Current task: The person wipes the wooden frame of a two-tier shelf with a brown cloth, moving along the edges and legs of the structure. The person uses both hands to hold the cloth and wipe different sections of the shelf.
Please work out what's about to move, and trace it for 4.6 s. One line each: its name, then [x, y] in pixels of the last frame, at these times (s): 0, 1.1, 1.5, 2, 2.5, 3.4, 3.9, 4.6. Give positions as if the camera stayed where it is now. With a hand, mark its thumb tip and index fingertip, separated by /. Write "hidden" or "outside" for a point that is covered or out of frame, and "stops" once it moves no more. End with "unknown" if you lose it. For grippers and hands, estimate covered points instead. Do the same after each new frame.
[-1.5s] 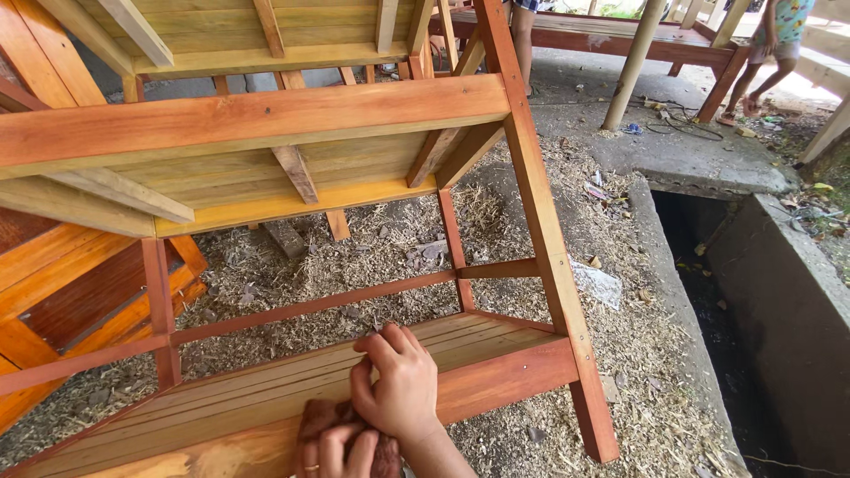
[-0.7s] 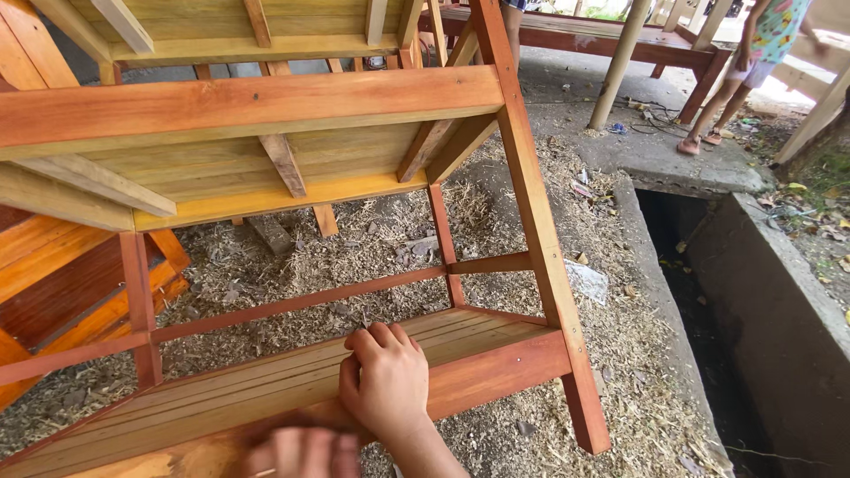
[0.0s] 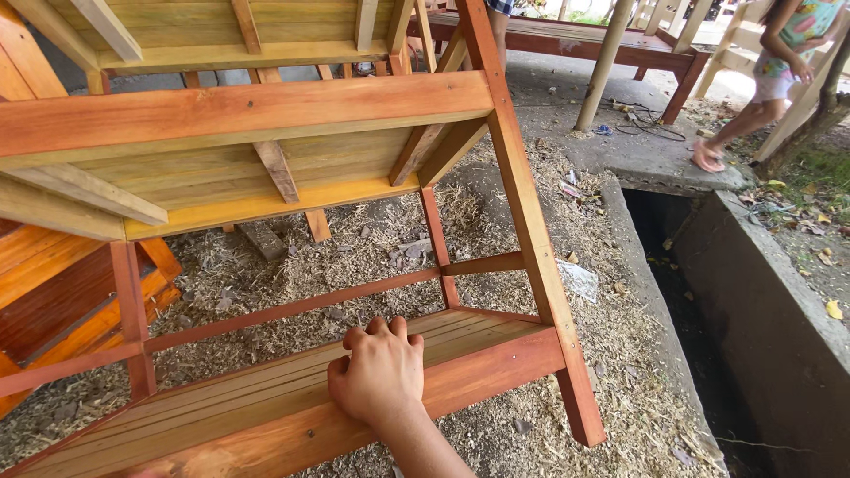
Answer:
brown cloth: hidden [219, 426] [406, 369] [327, 412] [368, 376] [165, 435] outside outside
left hand: [219, 431]/[194, 425] [268, 405]/[246, 403] [452, 376]/[446, 378] [375, 414]/[371, 404] [406, 390]/[402, 381] [234, 423]/[221, 426] outside [7, 461]/outside
right hand: [347, 362]/[355, 352] [413, 292]/[406, 280] [427, 286]/[413, 278] [418, 291]/[405, 282] [415, 291]/[408, 291] [230, 359]/[230, 343] [227, 374]/[238, 352] [232, 367]/[242, 349]

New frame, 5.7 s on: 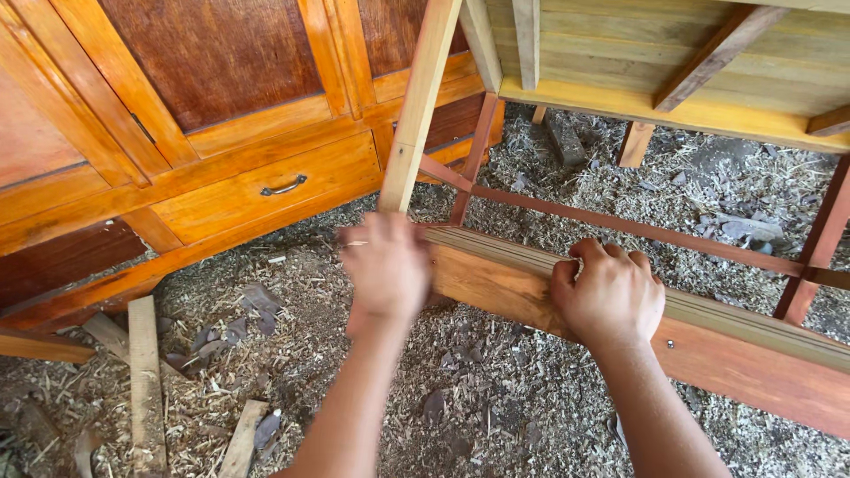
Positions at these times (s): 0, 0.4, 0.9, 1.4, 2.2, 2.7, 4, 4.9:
brown cloth: [388, 242] [473, 276] [515, 300] [517, 304] [502, 289] [416, 271] [482, 297] [554, 301]
left hand: [418, 247]/[403, 232] [516, 289]/[509, 265] [542, 335]/[543, 307] [541, 346]/[558, 287] [532, 319]/[536, 292] [450, 257]/[438, 253] [497, 316]/[505, 291] [589, 353]/[607, 317]
right hand: [568, 263]/[577, 257] [573, 265]/[579, 256] [574, 268]/[578, 255] [594, 259]/[580, 242] [603, 276]/[605, 260] [594, 277]/[600, 264] [599, 274]/[592, 249] [643, 254]/[620, 242]

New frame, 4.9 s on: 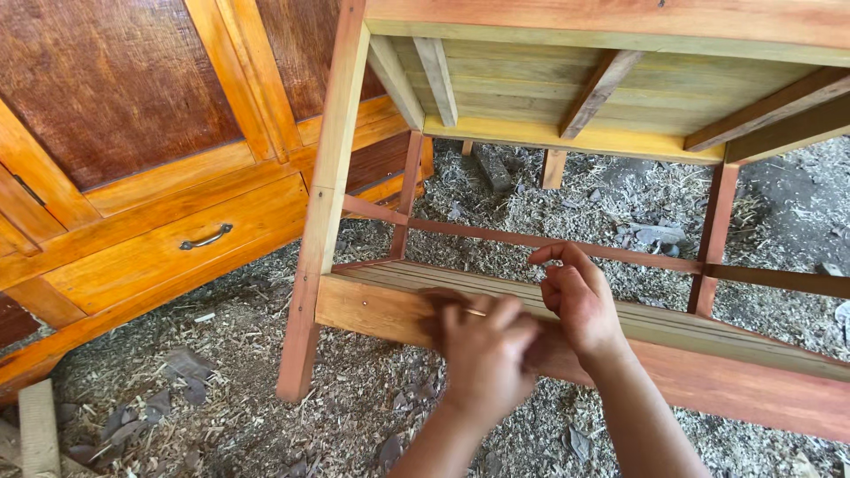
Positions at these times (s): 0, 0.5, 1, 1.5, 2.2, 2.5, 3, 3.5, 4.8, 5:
brown cloth: [485, 325] [373, 306] [451, 341] [421, 281] [420, 307] [349, 292] [344, 289] [364, 281] [408, 311] [360, 295]
left hand: [522, 371]/[532, 333] [397, 313]/[395, 302] [490, 324]/[458, 294] [282, 267]/[285, 271] [291, 282]/[314, 301] [292, 281]/[315, 301] [296, 280]/[318, 299] [298, 281]/[318, 299] [298, 284]/[316, 296] [291, 296]/[306, 314]
right hand: [556, 271]/[535, 262] [549, 274]/[532, 266] [503, 280]/[505, 263] [410, 278]/[426, 232] [396, 349]/[388, 314] [355, 310]/[325, 297] [349, 304]/[316, 295] [355, 286]/[341, 271] [409, 314]/[382, 289] [364, 310]/[355, 279]

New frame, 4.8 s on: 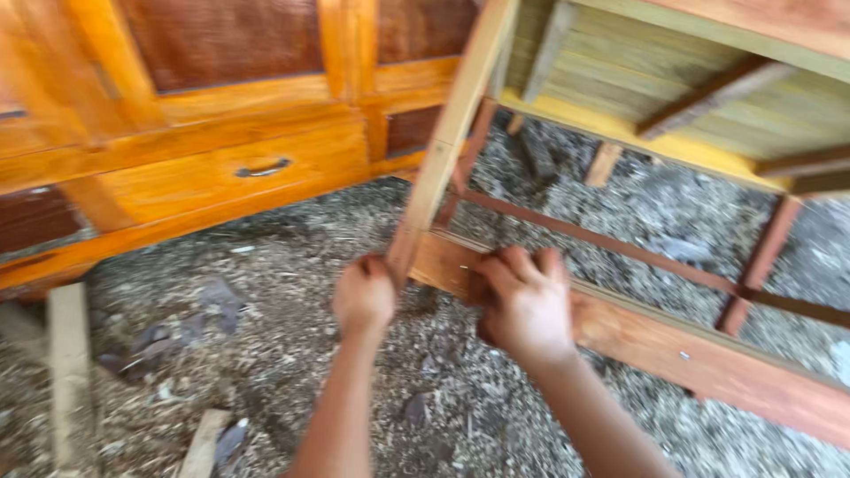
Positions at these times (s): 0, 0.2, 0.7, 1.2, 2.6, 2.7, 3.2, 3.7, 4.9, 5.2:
brown cloth: [494, 292] [436, 266] [412, 263] [463, 269] [672, 354] [577, 314] [601, 341] [698, 401] outside [622, 368]
left hand: [373, 244]/[380, 257] [363, 254]/[367, 274] [371, 255]/[379, 269] [377, 244]/[379, 251] [369, 249]/[370, 249] [369, 251]/[368, 251] [540, 292]/[541, 273] [562, 309]/[554, 303] [544, 303]/[547, 302] [544, 297]/[547, 294]
right hand: [492, 294]/[472, 266] [437, 281]/[435, 249] [380, 277]/[391, 262] [435, 277]/[433, 257] [660, 332]/[670, 323] [564, 305]/[575, 287] [594, 330]/[605, 309] [697, 372]/[731, 377] outside [623, 352]/[627, 353]

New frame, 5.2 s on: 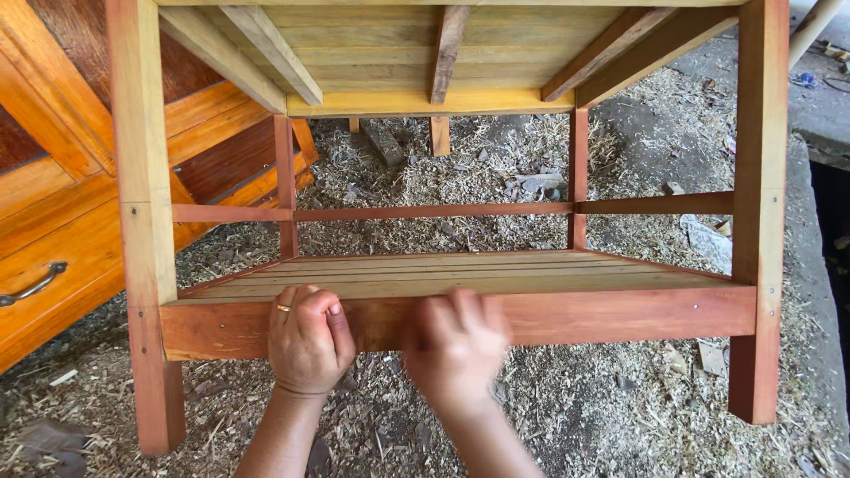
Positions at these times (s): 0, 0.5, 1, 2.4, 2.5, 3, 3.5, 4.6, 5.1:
brown cloth: [432, 332] [619, 347] [595, 331] [468, 328] [565, 335] [436, 320] [414, 315] [406, 301] [418, 310]
left hand: [335, 297]/[329, 295] [336, 299]/[334, 297] [332, 298]/[329, 293] [334, 294]/[330, 289] [336, 290]/[334, 286] [343, 283]/[337, 275] [350, 275]/[348, 263] [360, 281]/[352, 257] [359, 278]/[353, 261]
right hand: [431, 316]/[430, 316] [634, 321]/[636, 339] [594, 307]/[611, 311] [459, 341]/[448, 313] [540, 327]/[542, 305] [426, 333]/[416, 313] [414, 338]/[412, 278] [401, 292]/[397, 273] [412, 296]/[406, 284]

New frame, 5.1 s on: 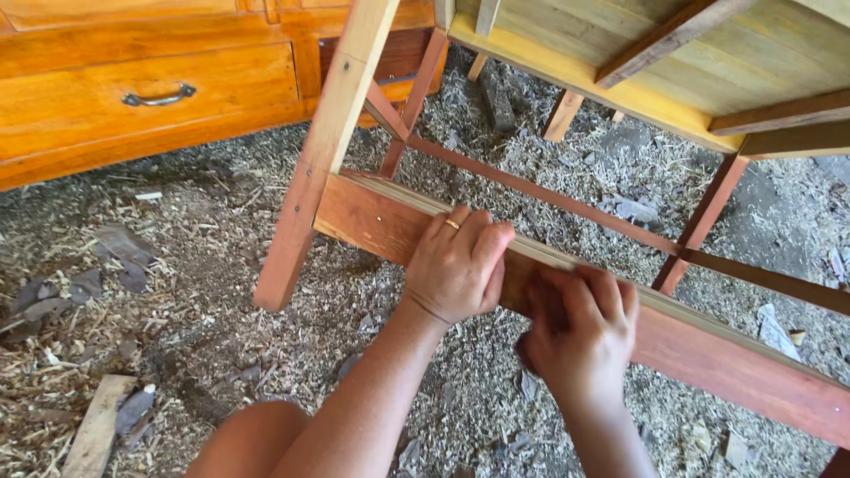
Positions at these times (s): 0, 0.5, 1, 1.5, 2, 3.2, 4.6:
brown cloth: [547, 305] [542, 313] [528, 282] [526, 295] [516, 305] [526, 290] [378, 252]
left hand: [497, 246]/[505, 229] [501, 248]/[507, 230] [502, 247]/[508, 230] [501, 248]/[509, 232] [487, 230]/[493, 225] [484, 226]/[481, 212] [395, 261]/[364, 234]
right hand: [543, 288]/[549, 275] [534, 285]/[539, 273] [534, 283]/[535, 270] [527, 285]/[525, 270] [514, 290]/[511, 277] [528, 284]/[532, 266] [417, 205]/[429, 208]

